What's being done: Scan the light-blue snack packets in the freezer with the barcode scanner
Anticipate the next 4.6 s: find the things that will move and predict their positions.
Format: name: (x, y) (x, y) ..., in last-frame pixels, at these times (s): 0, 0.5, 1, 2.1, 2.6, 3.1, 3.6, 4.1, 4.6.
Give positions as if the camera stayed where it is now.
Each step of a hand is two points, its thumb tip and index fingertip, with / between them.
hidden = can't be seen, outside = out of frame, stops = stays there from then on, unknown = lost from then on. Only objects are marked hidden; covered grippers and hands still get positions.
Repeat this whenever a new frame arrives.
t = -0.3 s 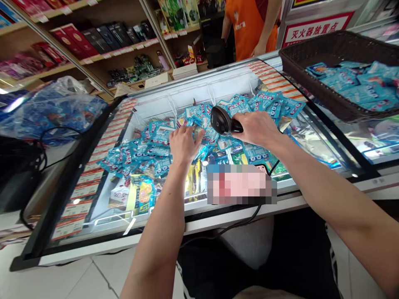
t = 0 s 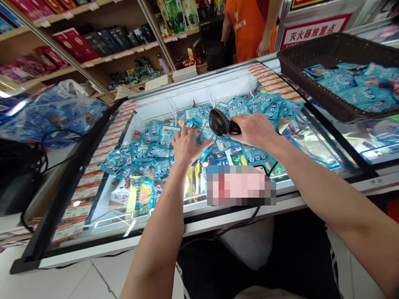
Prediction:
black barcode scanner: (221, 123) (220, 124) (217, 132) (218, 132) (219, 132) (233, 134) stops
light-blue snack packet: (204, 137) (195, 129) (193, 129) (186, 131) (177, 131) (178, 127) hidden hidden hidden
light-blue snack packet: hidden hidden hidden hidden hidden (194, 113) (194, 113) (194, 113) (184, 114)
left hand: (213, 141)/(199, 133) (192, 136)/(189, 123) (190, 135)/(186, 121) (184, 137)/(181, 126) (183, 137)/(183, 130) (184, 129)/(186, 121) (190, 114)/(190, 109) (197, 122)/(190, 110) (188, 120)/(178, 117)
right hand: (232, 133)/(235, 125) (231, 134)/(233, 126) (229, 139)/(230, 131) (230, 139)/(230, 131) (231, 138)/(232, 131) (245, 140)/(243, 131) stops

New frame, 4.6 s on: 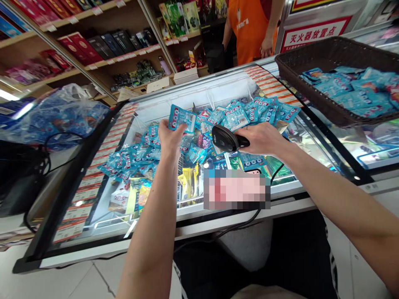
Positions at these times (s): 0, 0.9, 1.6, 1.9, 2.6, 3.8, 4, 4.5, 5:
black barcode scanner: (227, 140) (224, 136) (224, 137) (223, 136) (229, 133) (231, 130) (231, 130) (231, 129) (229, 133)
light-blue snack packet: (182, 119) (190, 126) (192, 128) (192, 128) (180, 137) (177, 137) (177, 137) (177, 137) hidden
light-blue snack packet: hidden hidden hidden hidden hidden hidden (205, 142) (211, 141) (197, 131)
left hand: (185, 124)/(176, 121) (189, 126)/(187, 127) (192, 129)/(189, 131) (190, 129)/(187, 129) (198, 142)/(198, 135) (219, 152)/(210, 140) (216, 149)/(207, 134) (219, 151)/(209, 132) (189, 132)/(187, 122)
right hand: (240, 145)/(238, 137) (236, 143)/(235, 133) (235, 144)/(235, 134) (235, 143)/(235, 133) (241, 142)/(239, 132) (241, 140)/(242, 130) (242, 139)/(243, 130) (243, 138)/(243, 129) (241, 141)/(241, 132)

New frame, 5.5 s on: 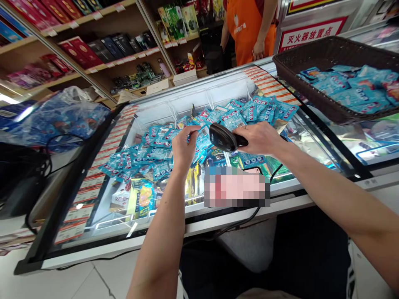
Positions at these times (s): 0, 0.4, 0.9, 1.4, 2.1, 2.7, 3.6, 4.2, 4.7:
black barcode scanner: (224, 138) (224, 140) (230, 132) (230, 132) (232, 129) (234, 127) (233, 127) (228, 136) (225, 139)
light-blue snack packet: (201, 140) (200, 139) (187, 141) (180, 134) hidden hidden hidden hidden hidden
light-blue snack packet: hidden hidden hidden hidden hidden (210, 133) (197, 127) (203, 134) (203, 136)
left hand: (196, 133)/(201, 128) (195, 133)/(199, 129) (178, 136)/(181, 131) (191, 140)/(193, 136) (201, 133)/(203, 128) (225, 144)/(215, 134) (202, 136)/(193, 119) (196, 132)/(199, 123) (200, 132)/(202, 122)
right hand: (237, 143)/(236, 136) (237, 145)/(236, 139) (241, 140)/(240, 131) (241, 140)/(241, 130) (244, 137)/(244, 128) (244, 136)/(245, 127) (244, 137)/(245, 128) (241, 142)/(238, 134) (238, 144)/(236, 136)

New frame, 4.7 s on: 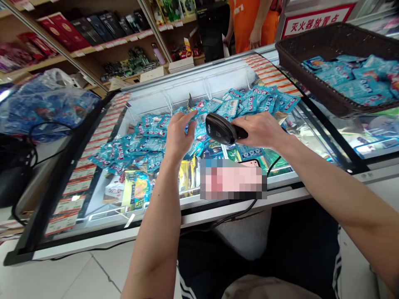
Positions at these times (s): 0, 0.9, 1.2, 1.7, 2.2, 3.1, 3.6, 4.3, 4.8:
black barcode scanner: (223, 130) (231, 117) (232, 116) (232, 115) (229, 121) stops
light-blue snack packet: (199, 126) (184, 124) (173, 124) (173, 124) hidden hidden hidden hidden hidden
light-blue snack packet: hidden hidden hidden (211, 123) (203, 121) (191, 120) (192, 127) (179, 125) hidden
left hand: (196, 122)/(198, 112) (192, 127)/(192, 121) (211, 125)/(210, 122) (216, 129)/(209, 119) (196, 124)/(192, 117) (183, 124)/(176, 117) (200, 132)/(199, 126) (186, 135)/(189, 129) (207, 132)/(202, 130)
right hand: (236, 135)/(234, 127) (242, 127)/(243, 118) (243, 126)/(244, 117) (242, 126)/(244, 117) (240, 130)/(242, 121) stops

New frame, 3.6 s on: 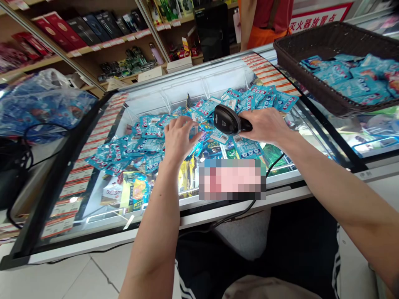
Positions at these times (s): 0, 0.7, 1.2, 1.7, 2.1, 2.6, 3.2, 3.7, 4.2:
light-blue snack packet: (190, 127) (177, 125) hidden hidden hidden hidden hidden hidden hidden
light-blue snack packet: hidden hidden hidden (210, 134) (200, 125) (194, 112) (191, 111) (192, 117) (194, 117)
left hand: (198, 132)/(197, 126) (184, 136)/(187, 129) (205, 132)/(201, 130) (222, 140)/(212, 131) (196, 127)/(190, 122) (192, 122)/(179, 104) (193, 119)/(186, 120) (203, 127)/(197, 124) (204, 128)/(195, 122)

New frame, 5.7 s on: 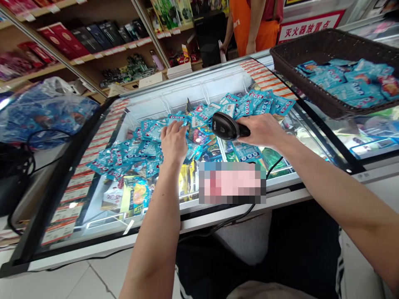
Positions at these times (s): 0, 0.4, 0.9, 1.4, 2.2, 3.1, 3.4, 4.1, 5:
light-blue snack packet: (206, 114) (206, 114) (205, 117) (196, 120) (197, 121) (185, 126) hidden hidden hidden
light-blue snack packet: hidden hidden hidden hidden hidden (205, 126) (205, 126) (189, 119) (197, 125)
left hand: (185, 135)/(192, 127) (202, 132)/(204, 125) (208, 125)/(200, 116) (192, 125)/(185, 115) (190, 127)/(190, 115) (196, 133)/(198, 127) (203, 129)/(195, 128) (188, 126)/(179, 115) (193, 126)/(191, 119)

